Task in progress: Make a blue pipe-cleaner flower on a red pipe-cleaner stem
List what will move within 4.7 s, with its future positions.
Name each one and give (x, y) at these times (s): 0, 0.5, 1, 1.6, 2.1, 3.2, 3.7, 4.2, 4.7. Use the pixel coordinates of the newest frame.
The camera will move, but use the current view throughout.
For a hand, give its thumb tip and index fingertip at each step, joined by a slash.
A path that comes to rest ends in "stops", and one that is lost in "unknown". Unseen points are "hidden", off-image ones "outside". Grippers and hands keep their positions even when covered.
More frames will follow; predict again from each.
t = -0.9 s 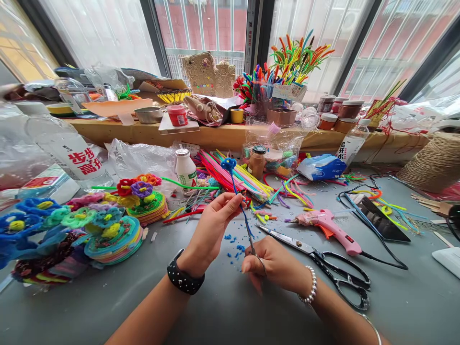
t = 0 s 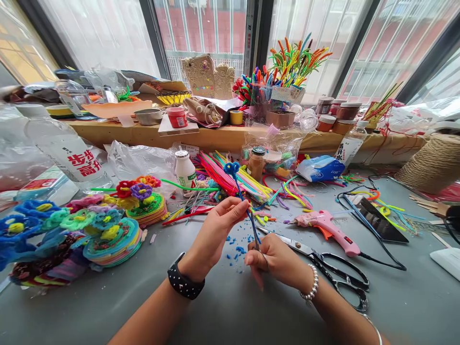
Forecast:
blue pipe-cleaner flower: (239, 193) (249, 201) (238, 203) (247, 210) (244, 208) (247, 212) stops
small metal scissors: (259, 252) (273, 227) (262, 234) (257, 257) (252, 255) (254, 260) stops
left hand: (246, 204)/(244, 209) (252, 210)/(252, 216) (237, 200)/(237, 203) (250, 207)/(249, 214) (247, 205)/(247, 212) (249, 206)/(250, 213) (251, 206)/(251, 212) stops
right hand: (244, 257)/(261, 293) (250, 234)/(259, 255) (268, 249)/(235, 268) (258, 285)/(244, 309) (244, 285)/(253, 313) (248, 279)/(247, 315) (254, 277)/(248, 318) (253, 272)/(248, 314) (256, 271)/(246, 309)

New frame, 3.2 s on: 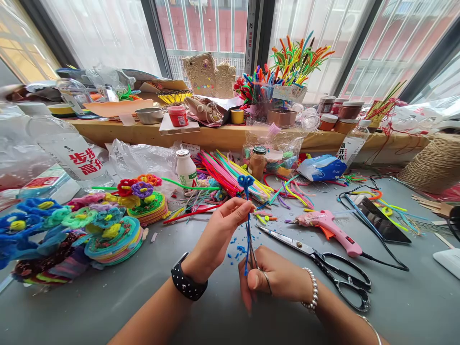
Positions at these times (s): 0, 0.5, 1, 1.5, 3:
small metal scissors: (255, 260) (256, 259) (255, 257) (257, 258) (268, 235)
right hand: (250, 278)/(248, 315) (255, 276)/(249, 317) (255, 271)/(249, 314) (258, 271)/(247, 308) (262, 245)/(265, 294)

